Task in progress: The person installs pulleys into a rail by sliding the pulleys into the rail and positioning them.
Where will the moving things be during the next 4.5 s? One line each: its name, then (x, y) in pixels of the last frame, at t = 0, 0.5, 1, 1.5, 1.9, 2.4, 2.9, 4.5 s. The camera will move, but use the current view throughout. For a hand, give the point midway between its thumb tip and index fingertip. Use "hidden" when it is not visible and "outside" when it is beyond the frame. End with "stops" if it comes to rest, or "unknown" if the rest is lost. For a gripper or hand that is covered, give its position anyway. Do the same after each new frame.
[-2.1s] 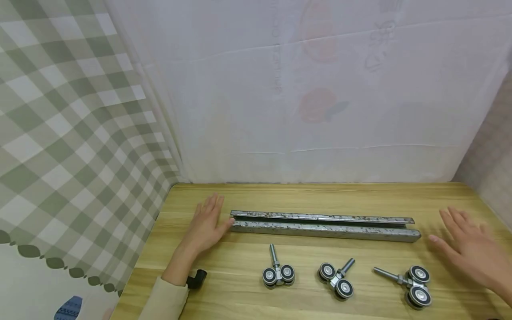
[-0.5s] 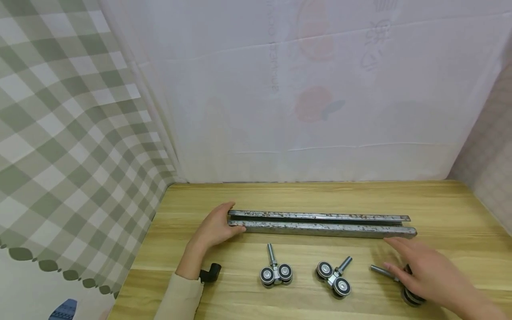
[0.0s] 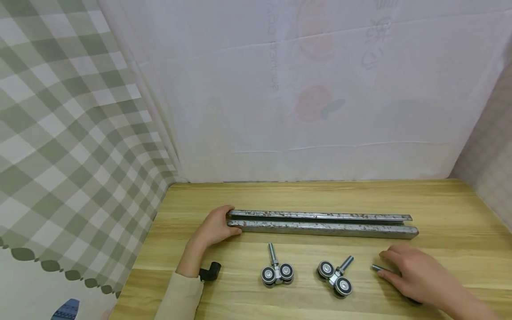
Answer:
silver four-wheel pulley with bolt: (402, 280) (402, 282) (408, 282) (421, 285) (426, 286) (430, 285) (432, 284) (434, 268)
right hand: (385, 269) (384, 275) (389, 273) (412, 272) (422, 275) (422, 274) (429, 267) (455, 256)

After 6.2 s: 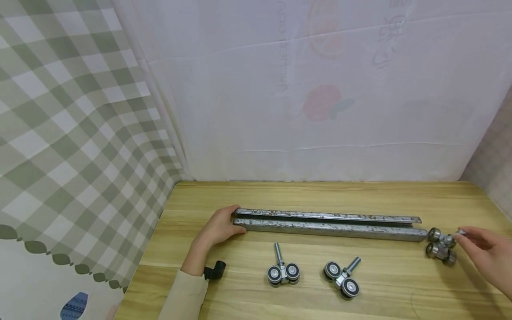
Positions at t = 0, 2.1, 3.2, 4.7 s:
silver four-wheel pulley with bolt: (442, 245) (450, 232) (438, 230) (430, 229)
right hand: (468, 232) (477, 219) (471, 216) (456, 217)

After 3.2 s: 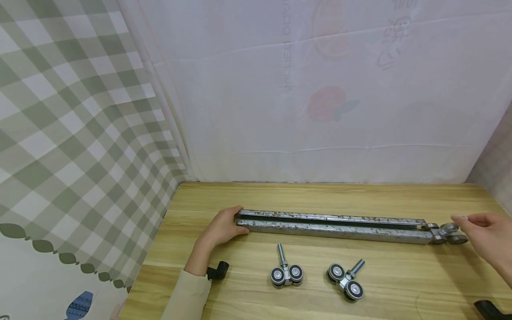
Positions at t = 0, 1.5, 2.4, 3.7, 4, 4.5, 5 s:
silver four-wheel pulley with bolt: (443, 233) (435, 231) (422, 227) (399, 225) (392, 224) (384, 223) (377, 223)
right hand: (477, 218) (462, 219) (444, 221) (413, 219) (406, 219) (399, 219) (389, 218)

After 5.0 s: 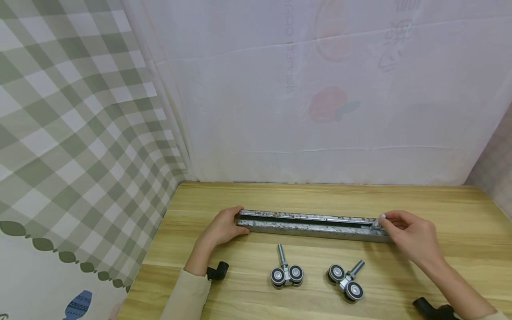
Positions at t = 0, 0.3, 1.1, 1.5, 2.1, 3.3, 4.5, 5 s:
silver four-wheel pulley with bolt: (377, 224) (370, 225) (354, 223) (345, 222) (340, 222) (325, 221) (304, 220) (296, 219)
right hand: (389, 219) (383, 219) (364, 218) (355, 217) (349, 216) (332, 216) (309, 215) (301, 214)

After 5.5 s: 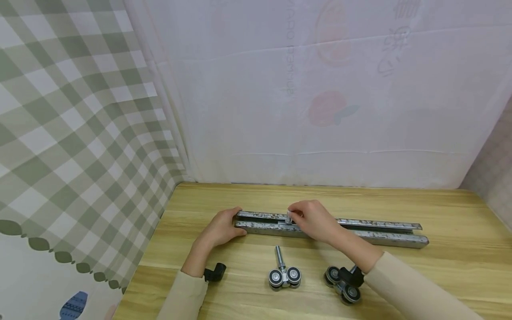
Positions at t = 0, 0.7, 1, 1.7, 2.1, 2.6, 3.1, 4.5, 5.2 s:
silver four-wheel pulley with bolt: (289, 220) (275, 219) (270, 219) (262, 218) stops
right hand: (293, 215) (278, 214) (273, 214) (265, 214) (266, 213) (285, 212) (312, 223) (361, 273) (370, 277)

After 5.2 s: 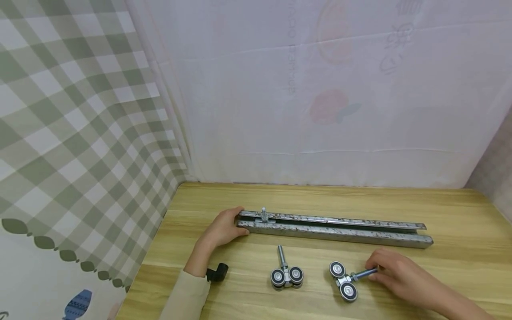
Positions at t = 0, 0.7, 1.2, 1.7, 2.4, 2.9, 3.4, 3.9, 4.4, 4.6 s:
silver four-wheel pulley with bolt: (346, 281) (339, 272) (334, 273) (334, 274) (342, 273) (350, 273) (363, 270) (374, 269) (385, 268) (390, 268)
right hand: (373, 277) (359, 276) (342, 273) (342, 274) (352, 274) (361, 272) (375, 270) (389, 267) (401, 265) (407, 265)

